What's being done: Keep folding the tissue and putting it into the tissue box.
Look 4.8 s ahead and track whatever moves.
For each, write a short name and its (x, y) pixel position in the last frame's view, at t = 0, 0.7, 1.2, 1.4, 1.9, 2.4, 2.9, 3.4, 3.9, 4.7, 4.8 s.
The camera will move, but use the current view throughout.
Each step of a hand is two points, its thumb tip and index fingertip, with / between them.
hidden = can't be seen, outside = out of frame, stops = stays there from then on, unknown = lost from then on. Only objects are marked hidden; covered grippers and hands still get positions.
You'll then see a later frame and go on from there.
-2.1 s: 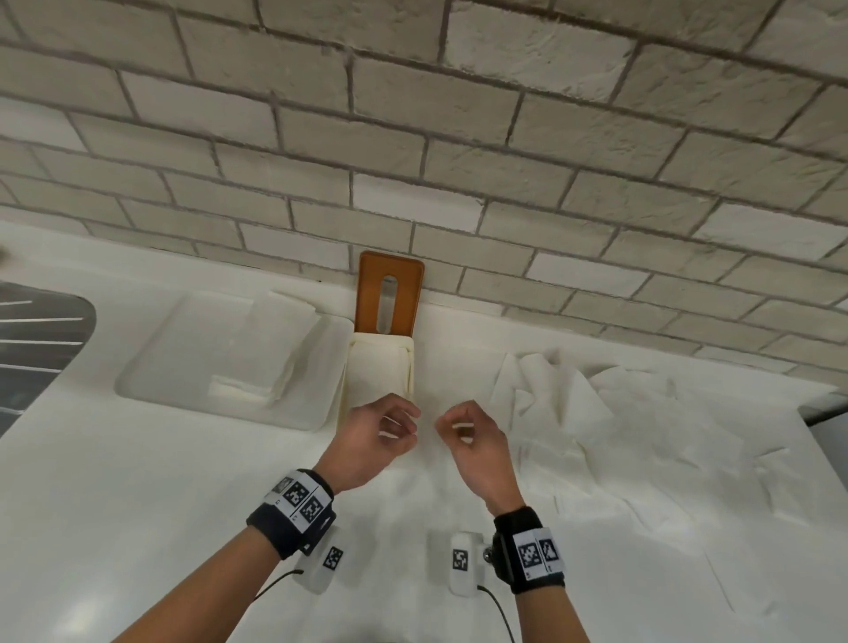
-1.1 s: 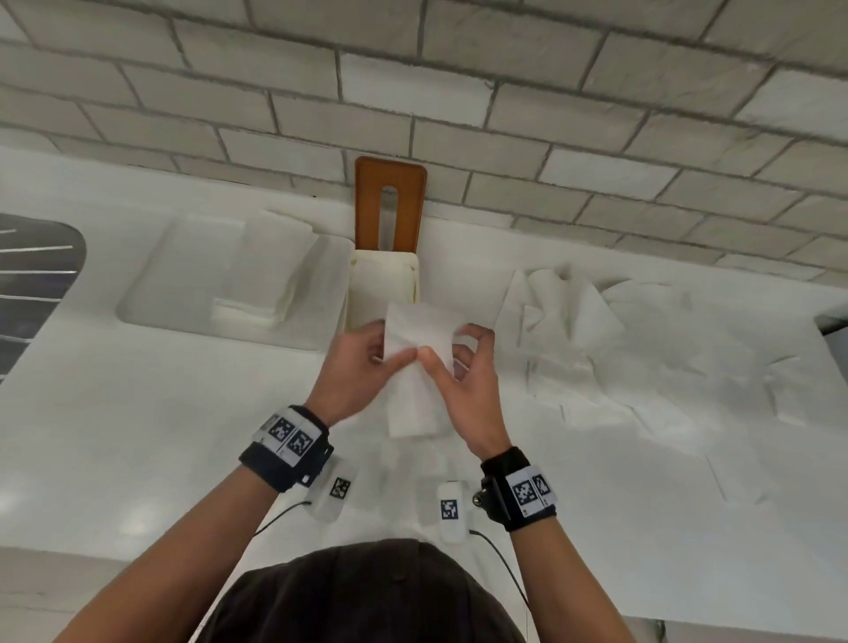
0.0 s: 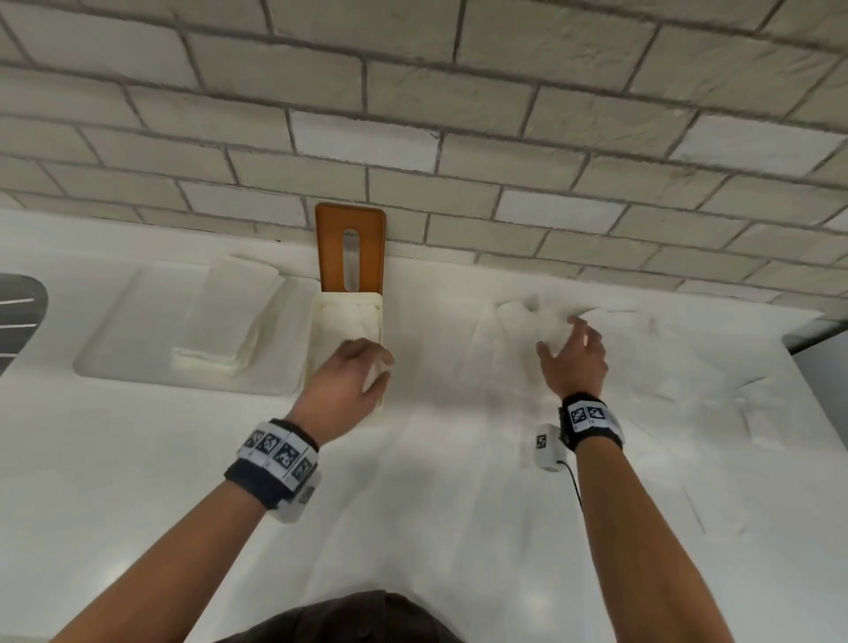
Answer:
white tissue: hidden (485, 442) (484, 372) (518, 372) (427, 384) (349, 316) (341, 331) (349, 353) stops
white tissue: hidden hidden hidden hidden hidden hidden hidden (442, 457) (452, 402) (451, 400) (441, 390)
left hand: (385, 372)/(389, 360) (455, 443)/(445, 397) (484, 360)/(468, 356) (516, 350)/(496, 368) (406, 313)/(433, 329) (329, 289)/(320, 285) (327, 374)/(309, 327) (436, 449)/(415, 437) (439, 414)/(430, 412) (423, 393)/(455, 384) (436, 397)/(447, 375)
right hand: (541, 350)/(569, 330) (516, 494)/(536, 438) (577, 492)/(588, 489) (544, 460)/(541, 446) (431, 333)/(440, 328) (368, 350)/(397, 326) (350, 374)/(363, 354) (505, 492)/(469, 472) (523, 433)/(536, 430) (484, 356)/(476, 351) (468, 360)/(474, 345)

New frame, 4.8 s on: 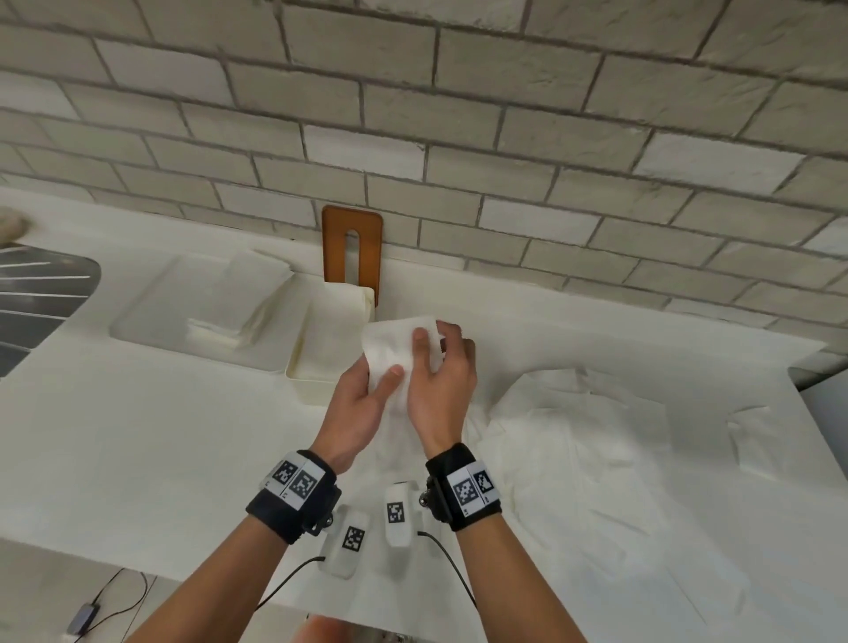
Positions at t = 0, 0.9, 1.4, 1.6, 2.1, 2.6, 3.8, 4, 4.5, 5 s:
white tissue: (396, 355) (336, 329) (335, 334) (335, 334) (335, 334) (335, 334) hidden hidden hidden hidden
white tissue: hidden hidden (441, 468) (446, 414) (441, 425) (437, 445) (371, 356) (321, 274) (324, 325) (344, 339)
left hand: (391, 361)/(405, 345) (312, 369)/(316, 347) (424, 467)/(422, 453) (452, 430)/(433, 397) (414, 395)/(409, 408) (398, 437)/(393, 411) (325, 318)/(310, 291) (294, 294)/(288, 278) (306, 301)/(318, 297) (322, 371)/(366, 320)
right hand: (424, 331)/(433, 322) (362, 355)/(362, 339) (450, 458)/(457, 442) (451, 396)/(465, 390) (489, 375)/(490, 369) (468, 444)/(478, 409) (378, 339)/(384, 304) (334, 264)/(362, 214) (332, 336)/(359, 302) (281, 387)/(306, 384)

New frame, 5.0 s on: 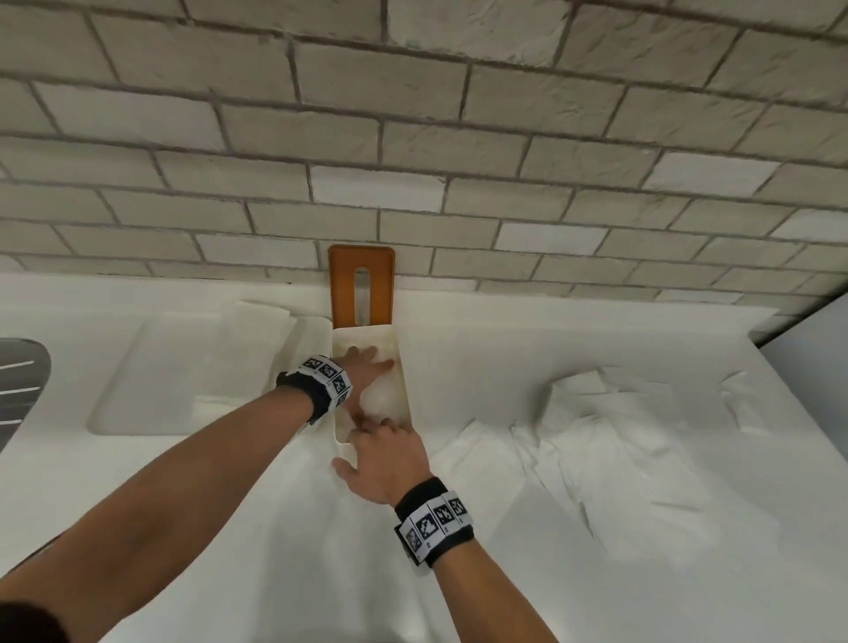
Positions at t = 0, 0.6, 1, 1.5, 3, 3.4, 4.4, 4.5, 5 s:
white tissue: (477, 471) (453, 472) (448, 522) (473, 623) (489, 625) (478, 627) (508, 634) (492, 630) (479, 641)
left hand: (364, 425)/(392, 360) (414, 477)/(420, 470) (408, 534)/(396, 515) (425, 610)/(413, 586) (482, 640)/(440, 639) (433, 627)/(418, 586) (450, 560)/(442, 556) (435, 570)/(426, 559) (439, 611)/(430, 592)
right hand: (337, 456)/(355, 443) (467, 477)/(485, 434) (487, 524)/(498, 511) (525, 635)/(548, 590) (518, 641)/(549, 579) (521, 614)/(528, 592) (530, 594)/(530, 581) (510, 591)/(513, 579) outside/(505, 614)

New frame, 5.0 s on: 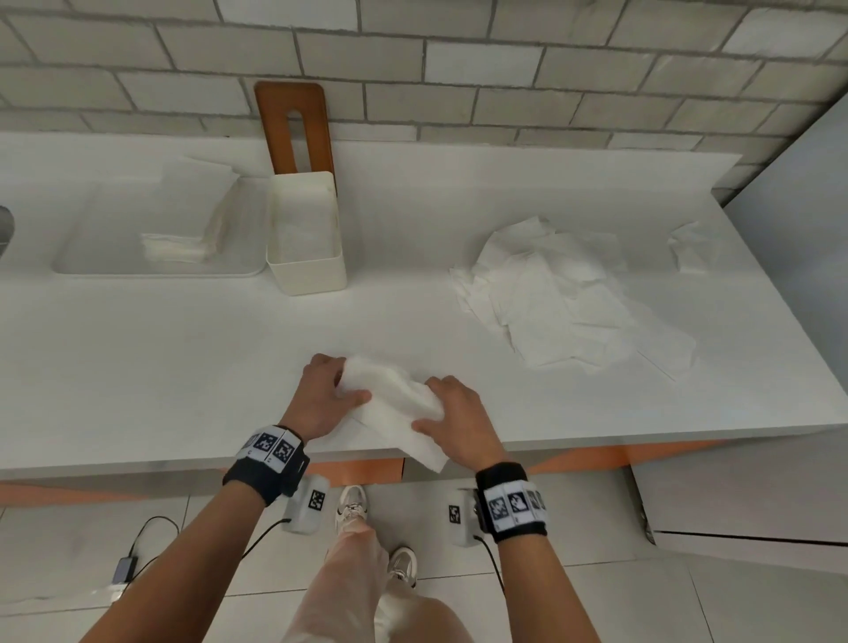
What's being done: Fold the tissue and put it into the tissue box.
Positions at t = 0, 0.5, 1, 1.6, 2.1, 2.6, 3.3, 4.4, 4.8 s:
white tissue: (391, 408) (394, 394) (386, 390) (337, 286) (287, 197) (310, 214) (302, 195) (302, 195) hidden
white tissue: hidden hidden hidden hidden hidden hidden hidden (390, 178) (299, 201)
left hand: (365, 398)/(358, 384) (359, 403)/(358, 392) (335, 423)/(366, 374) (304, 269)/(299, 253) (262, 177)/(269, 170) (323, 256)/(331, 203) (377, 202)/(377, 188) (360, 153)/(362, 165) (269, 193)/(247, 172)
right hand: (414, 424)/(421, 397) (441, 401)/(450, 369) (429, 396)/(419, 358) (381, 333)/(375, 312) (294, 247)/(291, 246) (316, 252)/(314, 247) (517, 276)/(557, 262) (412, 216)/(430, 180) (314, 232)/(320, 218)

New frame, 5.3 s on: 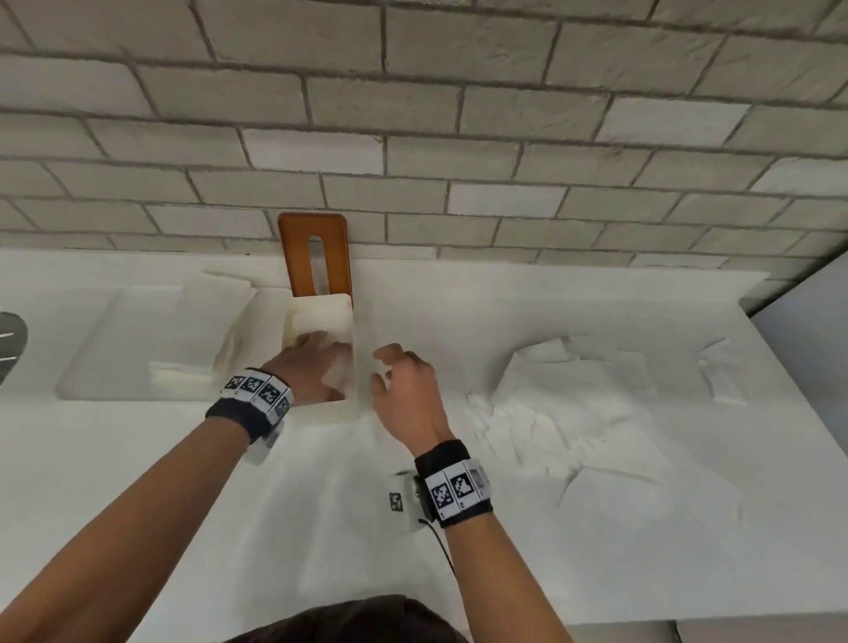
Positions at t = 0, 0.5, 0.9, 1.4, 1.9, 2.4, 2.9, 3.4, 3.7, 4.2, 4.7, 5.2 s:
white tissue: hidden (582, 489) (618, 508) (594, 484) (527, 448) (498, 432) (500, 437) (485, 432) (463, 429) (451, 393) (382, 370) (305, 329)
white tissue: hidden hidden hidden hidden (596, 401) (551, 402) (540, 398) hidden hidden hidden hidden hidden
left hand: (343, 395)/(347, 348) (539, 479)/(532, 472) (589, 494)/(581, 498) (529, 385)/(555, 398) (514, 416)/(512, 408) (478, 395)/(481, 390) (496, 398)/(503, 392) (481, 390)/(483, 389) (439, 378)/(454, 380) (410, 355)/(424, 347) (368, 349)/(372, 338) (285, 302)/(257, 272)
right hand: (378, 376)/(376, 355) (673, 524)/(621, 451) (655, 504)/(636, 481) (600, 463)/(581, 460) (548, 450)/(541, 456) (542, 382)/(545, 385) (548, 385)/(542, 385) (483, 407)/(484, 402) (459, 393)/(460, 384) (461, 345)/(463, 346) (407, 355)/(411, 327) (329, 371)/(321, 363)

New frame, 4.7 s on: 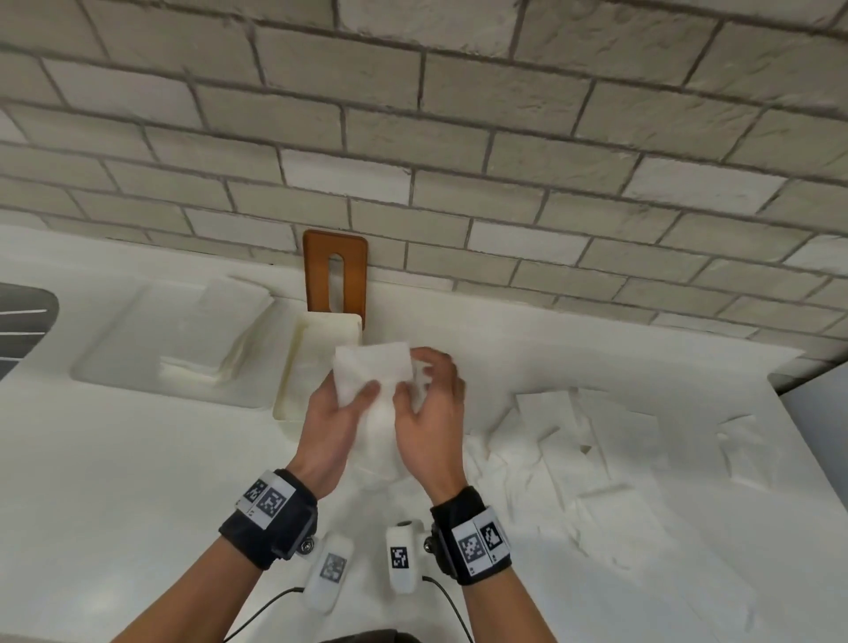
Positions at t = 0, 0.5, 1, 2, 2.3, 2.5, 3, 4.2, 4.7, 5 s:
white tissue: (376, 398) (312, 346) (330, 359) (325, 371) stops
white tissue: hidden hidden hidden (598, 528) (586, 500) (554, 468) (492, 503) (473, 525) (482, 508) (486, 470)
left hand: (367, 374)/(373, 364) (296, 316)/(275, 284) (346, 418)/(348, 353) (583, 526)/(583, 502) (578, 502)/(580, 488) (526, 484)/(539, 483) (495, 480)/(480, 490) (463, 470)/(489, 487) (456, 459)/(472, 478) (461, 433)/(459, 457)
right hand: (405, 386)/(413, 358) (328, 390)/(321, 381) (367, 398)/(362, 386) (628, 521)/(627, 515) (598, 510)/(609, 500) (581, 447)/(589, 442) (566, 449)/(571, 445) (483, 544)/(497, 545) (474, 566)/(489, 565) (507, 426)/(515, 436)

